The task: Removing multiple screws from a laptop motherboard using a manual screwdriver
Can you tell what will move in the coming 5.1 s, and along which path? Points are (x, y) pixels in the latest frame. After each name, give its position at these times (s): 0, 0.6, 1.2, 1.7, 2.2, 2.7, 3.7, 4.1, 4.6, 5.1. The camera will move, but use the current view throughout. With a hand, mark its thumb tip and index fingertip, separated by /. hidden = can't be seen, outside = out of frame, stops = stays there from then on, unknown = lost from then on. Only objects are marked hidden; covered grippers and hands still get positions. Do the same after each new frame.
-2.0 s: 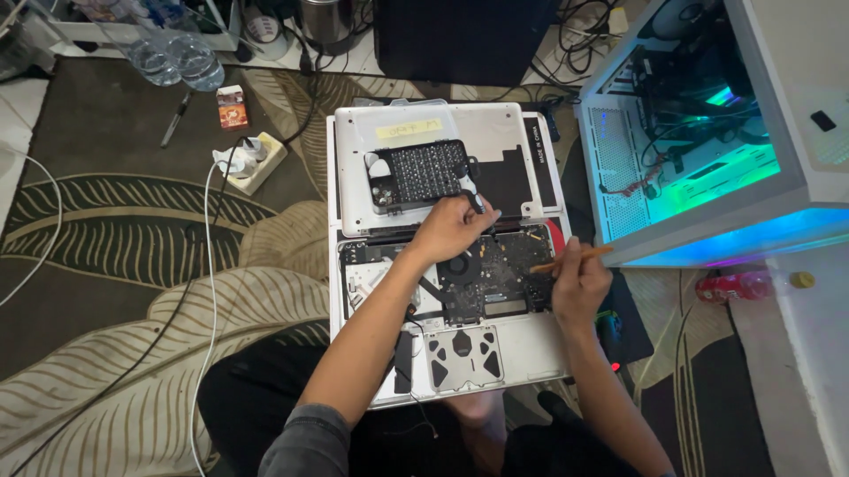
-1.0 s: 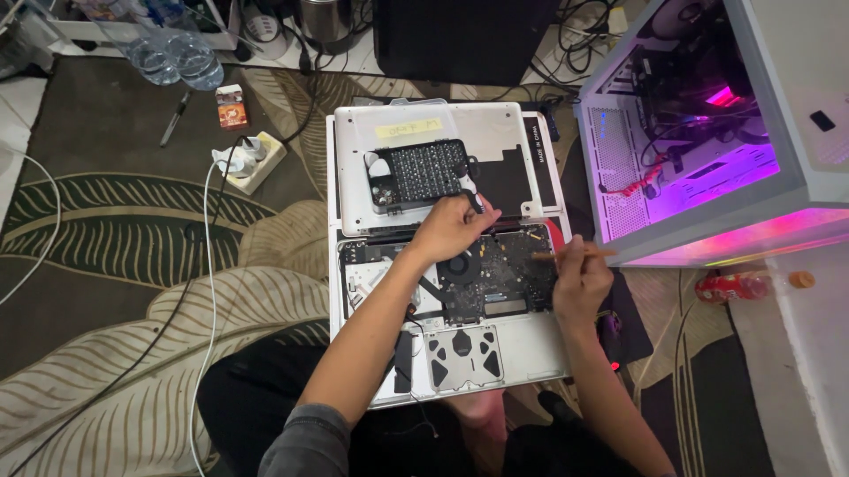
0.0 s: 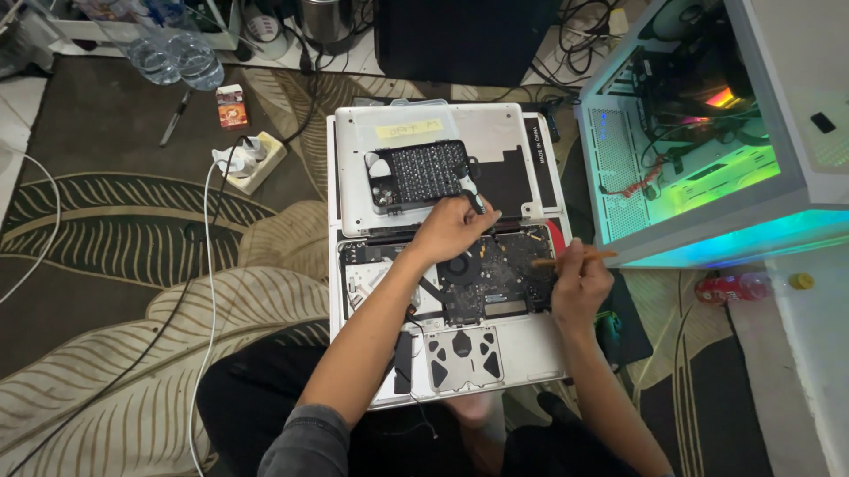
small orange-handled brush: (573, 258) (573, 257) (571, 257) (573, 255) (573, 255) (578, 271) (589, 290) stops
right hand: (582, 241)/(558, 265) (580, 240)/(555, 265) (576, 240)/(554, 263) (581, 240)/(555, 259) (578, 240)/(556, 259) (580, 259)/(560, 275) (590, 278)/(570, 293) (588, 279)/(570, 291) (592, 276)/(571, 296) (590, 276)/(570, 289)

